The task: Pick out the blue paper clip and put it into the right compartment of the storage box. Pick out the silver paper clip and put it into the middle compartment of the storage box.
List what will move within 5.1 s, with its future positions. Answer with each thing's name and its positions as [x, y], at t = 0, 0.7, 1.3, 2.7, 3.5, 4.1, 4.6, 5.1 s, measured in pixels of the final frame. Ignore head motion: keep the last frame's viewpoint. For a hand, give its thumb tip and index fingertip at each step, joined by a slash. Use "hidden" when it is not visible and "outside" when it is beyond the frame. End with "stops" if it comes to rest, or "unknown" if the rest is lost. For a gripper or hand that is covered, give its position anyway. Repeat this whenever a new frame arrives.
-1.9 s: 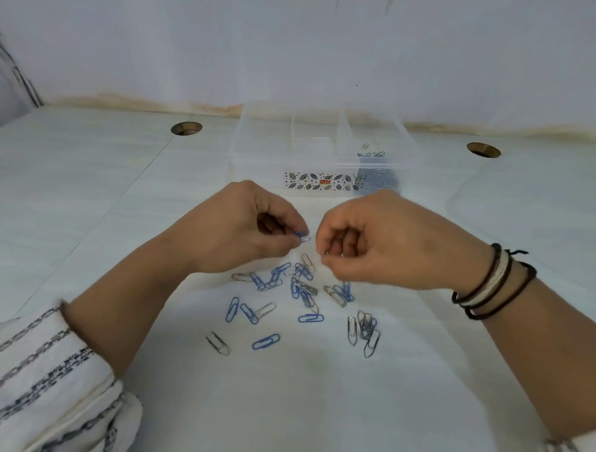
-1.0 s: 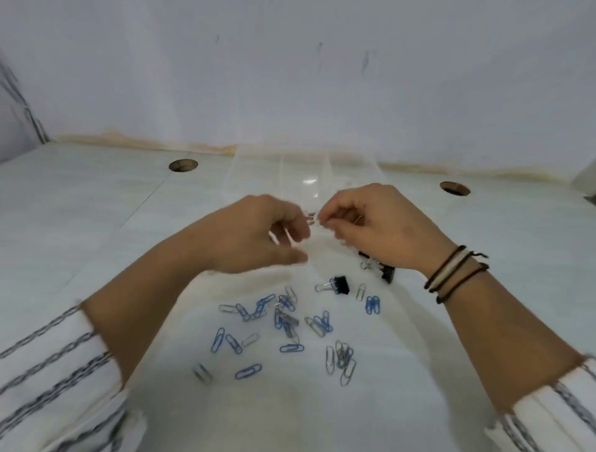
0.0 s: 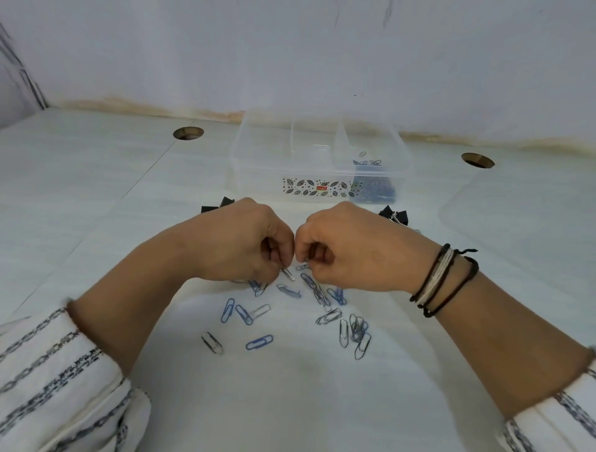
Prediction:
small black binder clip: [350, 260] [350, 260] [350, 260] [350, 260] [350, 260] [350, 260] [352, 236] [352, 234]
blue paper clip: [259, 342] [259, 342] [259, 342] [259, 342] [259, 342] [292, 306] stops
left hand: [272, 273]/[291, 269] [360, 119]/[368, 114] [300, 303]/[308, 254] [305, 233]/[306, 229] [312, 263]/[294, 249] [289, 302]/[258, 276] [287, 250]/[254, 248] [225, 345]/[250, 279]
right hand: [312, 264]/[297, 261] [406, 128]/[393, 121] [329, 321]/[312, 278] [355, 179]/[356, 179] [367, 227]/[359, 236] [366, 283]/[363, 289] [348, 247]/[349, 234] [338, 254]/[328, 263]

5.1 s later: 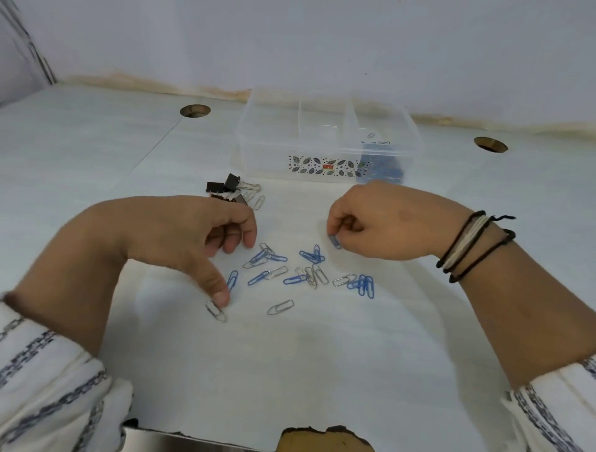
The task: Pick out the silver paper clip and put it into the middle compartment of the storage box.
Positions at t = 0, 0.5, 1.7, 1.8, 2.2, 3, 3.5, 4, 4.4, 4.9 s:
blue paper clip: [231, 281] [231, 281] [231, 281] [231, 281] [231, 281] [231, 281] [231, 281] [231, 281] [243, 253] [238, 256]
silver paper clip: [216, 311] [220, 316] [280, 214] [303, 182] [384, 112] hidden hidden hidden hidden hidden
left hand: [227, 313]/[253, 252] [238, 289]/[226, 284] [293, 202]/[298, 198] [320, 166]/[321, 161] [394, 94]/[382, 82] [249, 267]/[256, 238] [238, 267]/[249, 238] [259, 271]/[268, 240] [269, 254]/[273, 245] [266, 251]/[260, 252]
right hand: [342, 231]/[331, 240] [350, 313]/[344, 259] [344, 188]/[342, 181] [370, 144]/[369, 138] [400, 110]/[396, 100] [353, 204]/[353, 204] [375, 189]/[351, 187] [302, 231]/[275, 234] [289, 271]/[288, 259] [304, 271]/[305, 266]

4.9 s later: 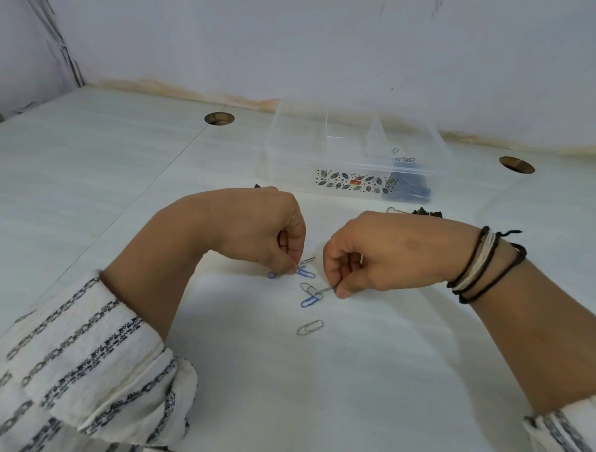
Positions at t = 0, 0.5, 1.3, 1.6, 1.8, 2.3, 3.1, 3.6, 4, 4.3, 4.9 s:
silver paper clip: [310, 327] [310, 327] [310, 327] [310, 327] [310, 327] [310, 327] [310, 327] [310, 327] [310, 327] [308, 330] [327, 326]
blue paper clip: [310, 301] [310, 301] [310, 301] [310, 301] [310, 301] [310, 301] [310, 301] [281, 302] [301, 311] [315, 326] [331, 326]
blue paper clip: hidden [352, 289] [352, 289] [351, 289] [350, 288] [349, 288] [313, 299] hidden hidden hidden hidden
silver paper clip: [310, 290] [310, 290] [310, 290] [310, 293] [309, 282] [308, 272] [306, 255] [302, 241] [304, 241] [307, 250] [308, 273]
left hand: [294, 267]/[289, 268] [313, 226]/[315, 229] [379, 150]/[377, 155] [315, 285]/[318, 257] [306, 272]/[313, 265] [309, 283]/[306, 268] [304, 260]/[301, 249] [295, 241]/[300, 234] [298, 241]/[299, 233] [301, 249]/[304, 239] [308, 274]/[297, 271]
right hand: [334, 290]/[335, 285] [413, 167]/[415, 169] [423, 134]/[407, 131] [340, 302]/[332, 264] [311, 312]/[316, 280] [346, 296]/[349, 277] [315, 296]/[313, 297] [287, 301]/[278, 286] [303, 315]/[316, 315] [324, 321]/[315, 315] [335, 329]/[341, 326]

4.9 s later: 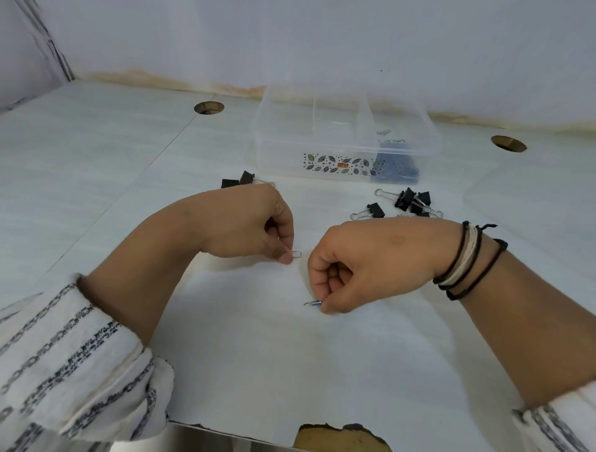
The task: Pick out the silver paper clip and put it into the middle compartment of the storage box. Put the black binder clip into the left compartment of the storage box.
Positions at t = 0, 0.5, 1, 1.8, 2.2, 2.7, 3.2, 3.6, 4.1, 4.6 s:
silver paper clip: [295, 254] [340, 194] hidden hidden hidden hidden hidden hidden hidden hidden
left hand: [295, 255]/[285, 252] [335, 203]/[322, 211] [410, 100]/[399, 101] [248, 173]/[250, 172] [253, 202]/[255, 197] [256, 193]/[266, 189] [280, 213]/[286, 214] [276, 201]/[287, 189] [361, 109]/[348, 93] [328, 96]/[331, 92]
right hand: [319, 305]/[326, 302] [391, 148]/[397, 152] [448, 108]/[439, 109] [277, 193]/[255, 187] [279, 202]/[275, 202] [283, 207]/[263, 197] [298, 216]/[307, 216] [315, 219]/[330, 216] [420, 99]/[420, 112] [353, 134]/[346, 137]

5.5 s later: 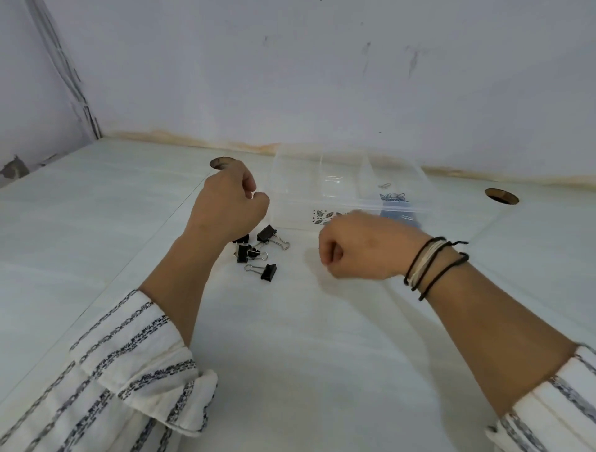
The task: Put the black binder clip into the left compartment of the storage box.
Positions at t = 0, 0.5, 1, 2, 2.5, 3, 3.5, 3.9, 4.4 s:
small black binder clip: [380, 266] [380, 266] [380, 266] [380, 266] [380, 266] [380, 266] [367, 268] [395, 240] [383, 142]
black binder clip: [410, 253] [410, 253] [411, 250] [391, 255] [398, 253] [425, 240] [401, 265] [412, 255] [393, 162]
black binder clip: [267, 234] [270, 233] [279, 226] hidden hidden hidden hidden [249, 214] hidden
black binder clip: [243, 253] [243, 253] [243, 253] [243, 253] [243, 253] [243, 253] [244, 256] [266, 202] hidden
left hand: [256, 194]/[252, 188] [255, 235]/[279, 228] [273, 239]/[284, 221] [248, 214]/[231, 226] [258, 220]/[244, 229] [270, 225]/[235, 232] [252, 268]/[237, 255] [256, 208]/[264, 215] [333, 139]/[346, 134]
right hand: [336, 261]/[329, 264] [415, 159]/[403, 159] [401, 257]/[403, 244] [415, 231]/[427, 251] [386, 258]/[397, 256] [434, 215]/[411, 230] [362, 277]/[367, 266] [404, 246]/[387, 242] [384, 156]/[377, 143]

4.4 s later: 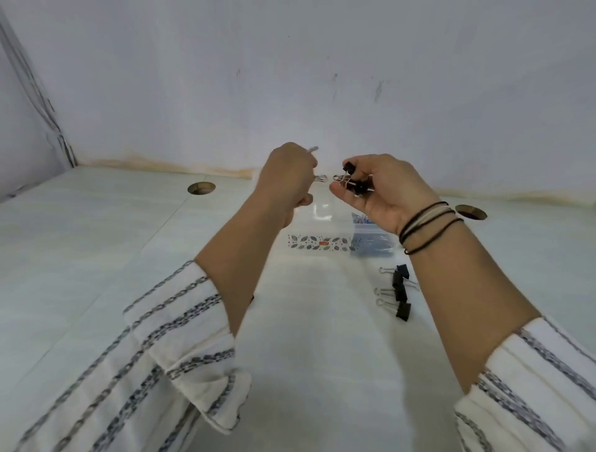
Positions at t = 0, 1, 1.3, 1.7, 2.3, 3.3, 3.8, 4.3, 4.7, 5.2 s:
small black binder clip: [349, 169] [332, 207] stops
black binder clip: [402, 310] [402, 310] [402, 310] [402, 310] [402, 310] [402, 310] [402, 310] [402, 310] [413, 312] [320, 203]
black binder clip: [399, 294] [399, 294] [399, 294] [399, 294] [399, 294] [399, 294] [397, 302] [401, 283] [427, 252] [397, 227]
black binder clip: [402, 271] [402, 271] [407, 271] [424, 269] hidden hidden hidden hidden hidden hidden
black binder clip: [398, 281] [398, 281] [398, 281] [398, 281] [396, 286] [419, 280] [428, 273] [437, 267] [445, 261] [412, 237]
small black binder clip: [244, 299] [244, 299] [244, 299] [244, 299] [247, 298] [234, 260] hidden hidden hidden [316, 218]
left hand: [302, 167]/[313, 162] [214, 252]/[232, 242] [230, 273]/[233, 260] [231, 275]/[228, 267] [244, 309]/[243, 284] [245, 260]/[258, 256] [299, 273]/[287, 282] [387, 326]/[385, 306] [421, 326]/[418, 312] [321, 197]/[324, 208]
right hand: [351, 181]/[343, 169] [409, 268]/[400, 255] [400, 277]/[395, 261] [428, 261]/[427, 249] [400, 291]/[383, 282] [395, 269]/[404, 269] [396, 307]/[398, 297] [397, 281]/[405, 289] [424, 239]/[414, 251] [378, 218]/[373, 213]

